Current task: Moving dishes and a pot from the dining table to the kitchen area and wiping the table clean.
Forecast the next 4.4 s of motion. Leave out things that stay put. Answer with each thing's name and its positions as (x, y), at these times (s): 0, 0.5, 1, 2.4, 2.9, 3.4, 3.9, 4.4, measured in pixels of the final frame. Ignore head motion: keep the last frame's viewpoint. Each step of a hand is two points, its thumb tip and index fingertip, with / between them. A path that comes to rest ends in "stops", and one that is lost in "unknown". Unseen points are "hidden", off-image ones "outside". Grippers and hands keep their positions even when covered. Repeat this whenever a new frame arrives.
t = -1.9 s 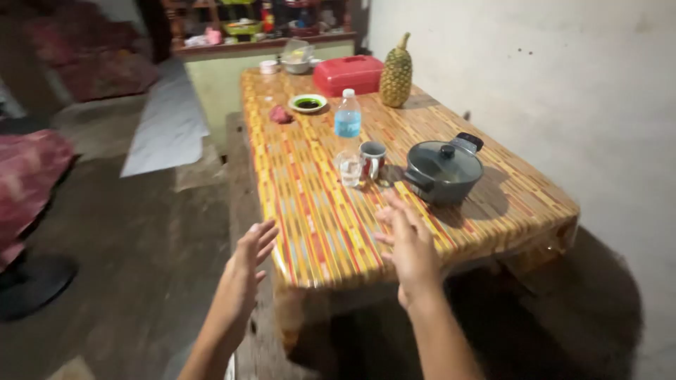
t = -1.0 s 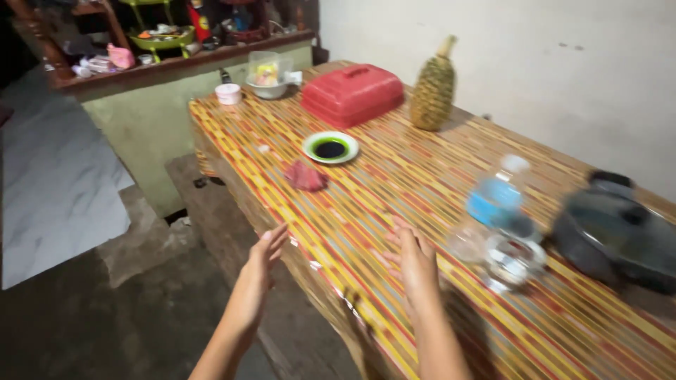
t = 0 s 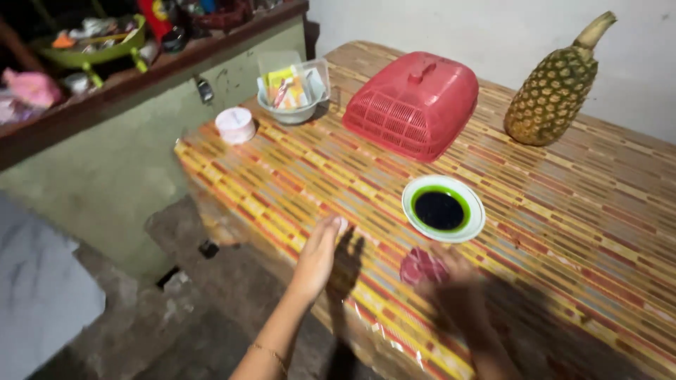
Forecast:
red striped cloth: (420, 268) (445, 248) (469, 255) (285, 145) (370, 154) (459, 185) (414, 188) (404, 191)
white dish with green sauce bowl: (441, 208) (441, 208) (444, 206) (239, 166) (287, 172) (320, 163) (344, 164) (356, 153)
small white bottle cap: (341, 224) (341, 224) (341, 224) (341, 224) (341, 224) (341, 224) (341, 224) (326, 203)
left hand: (335, 223)/(340, 218) (376, 195)/(377, 195) (416, 217)/(413, 211) (208, 182)/(213, 176) (259, 180)/(263, 176) (293, 173)/(297, 169) (314, 175)/(308, 175) (328, 208)/(330, 199)
right hand: (418, 282)/(434, 246) (455, 268)/(456, 239) (481, 255)/(490, 251) (291, 170)/(277, 147) (368, 177)/(371, 147) (462, 210)/(468, 186) (417, 210)/(425, 183) (405, 211)/(413, 187)

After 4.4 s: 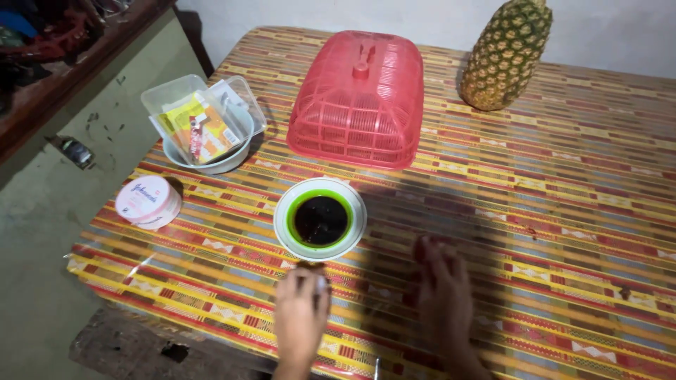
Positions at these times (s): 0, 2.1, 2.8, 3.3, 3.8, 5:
red striped cloth: (426, 259) (548, 267) (548, 267) (548, 267) (548, 267) (467, 236)
water bottle with blue label: hidden outside (483, 245) (305, 249) (202, 186) (286, 184)
small white bottle cap: (320, 283) (468, 280) hidden hidden hidden hidden
left hand: (324, 286)/(321, 272) (469, 283)/(444, 263) (451, 299)/(408, 220) (334, 240)/(264, 210) (233, 173)/(173, 175) (382, 263)/(378, 251)
right hand: (424, 270)/(425, 240) (671, 211)/outside (451, 282)/(451, 212) (357, 274)/(371, 207) (401, 243)/(405, 213) (458, 250)/(451, 234)

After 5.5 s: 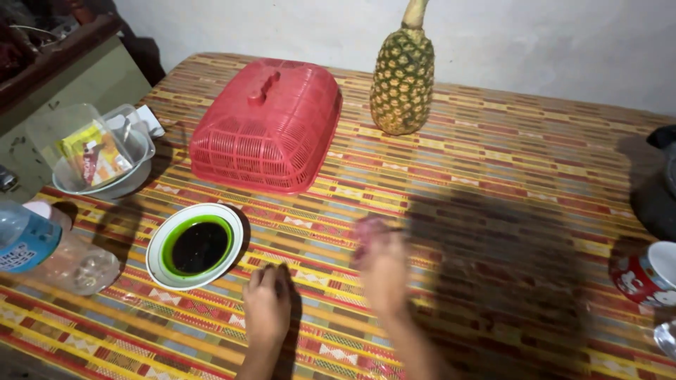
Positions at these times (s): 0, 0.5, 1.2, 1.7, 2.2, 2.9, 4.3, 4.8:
red striped cloth: (369, 236) (329, 212) (378, 231) (522, 244) (516, 276) (588, 341) outside outside
small white bottle cap: hidden hidden hidden hidden hidden hidden (453, 336) (504, 365)
clear drinking glass: (666, 338) (666, 338) (666, 338) (666, 338) (666, 338) (666, 338) (666, 338) outside
left hand: (287, 278)/(283, 272) (282, 295)/(277, 280) (333, 280)/(332, 265) (330, 276)/(331, 266) (340, 301)/(344, 287) (320, 321)/(322, 306) (447, 338)/(436, 315) outside
right hand: (365, 237)/(364, 234) (344, 238)/(344, 226) (376, 251)/(372, 231) (509, 258)/(497, 257) (501, 292)/(504, 286) (575, 366)/(584, 335) outside outside

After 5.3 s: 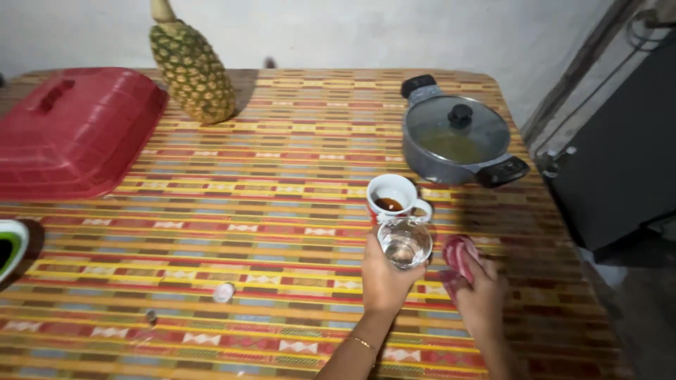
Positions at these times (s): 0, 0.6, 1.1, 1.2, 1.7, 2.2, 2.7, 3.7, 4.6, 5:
red striped cloth: (457, 260) (313, 256) (267, 245) (270, 241) (258, 245) (281, 262) stops
clear drinking glass: (405, 244) (197, 249) (25, 288) (18, 288) (13, 287) (2, 289) stops
red and white mug: (392, 198) (392, 198) (392, 198) (392, 198) (392, 198) (392, 198) (402, 200) (186, 218) (78, 271) (78, 269)
left hand: (426, 265)/(387, 233) (222, 262)/(172, 245) (60, 284)/outside (56, 284)/outside (71, 276)/outside (320, 231)/(284, 191) (413, 235)/(370, 191) (217, 237)/(168, 220) (130, 279)/(83, 272) (175, 288)/(136, 304)
right hand: (455, 279)/(458, 252) (344, 265)/(338, 240) (307, 256)/(317, 232) (316, 254)/(324, 229) (308, 251)/(319, 229) (412, 244)/(422, 240) (423, 219)/(437, 204) (238, 235)/(237, 225) (168, 271)/(163, 255) (258, 220)/(270, 197)

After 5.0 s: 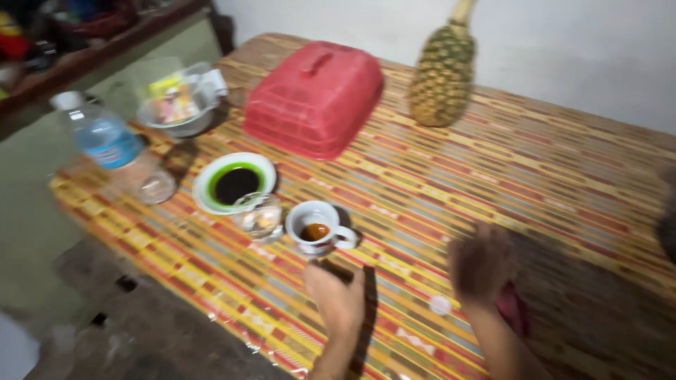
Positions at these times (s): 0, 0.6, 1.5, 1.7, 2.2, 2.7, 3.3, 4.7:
red striped cloth: (511, 306) outside (622, 301) (518, 293) (625, 346) (472, 293) (435, 320) (422, 306)
left hand: (359, 267)/(323, 265) (438, 309)/(445, 295) (428, 302)/(431, 287) (413, 301)/(417, 287) (364, 304)/(366, 289) (332, 312)/(342, 295) (318, 315)/(331, 295) (294, 302)/(302, 301)
right hand: (452, 238)/(474, 222) outside (592, 302)/(605, 286) (500, 311)/(504, 268) (641, 335)/(647, 336) (468, 300)/(471, 278) (441, 305)/(429, 284) (424, 313)/(426, 281)

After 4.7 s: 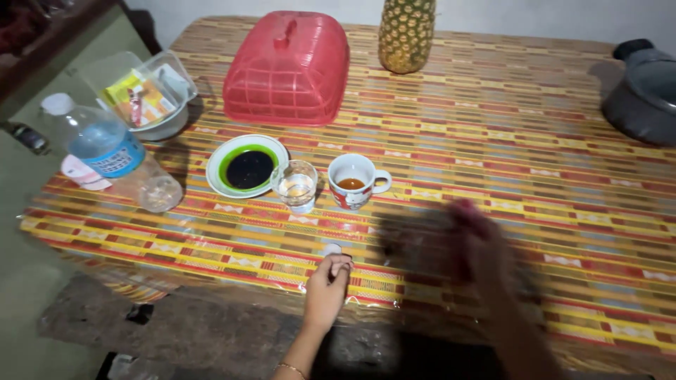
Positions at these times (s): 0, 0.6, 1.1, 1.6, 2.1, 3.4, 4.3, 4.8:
red striped cloth: (465, 227) (434, 246) (423, 219) (365, 261) (389, 271) (415, 235) stops
left hand: (345, 267)/(351, 264) (345, 272)/(356, 271) (367, 327)/(392, 334) (372, 312)/(400, 318) (374, 313)/(399, 315) (228, 166)/(240, 157) (281, 133)/(284, 120) (409, 180)/(416, 164)
right hand: (459, 236)/(452, 210) (426, 263)/(443, 247) (431, 220)/(429, 197) (356, 254)/(368, 255) (396, 278)/(369, 259) (273, 182)/(269, 178) (312, 163)/(309, 163) (451, 204)/(452, 203)

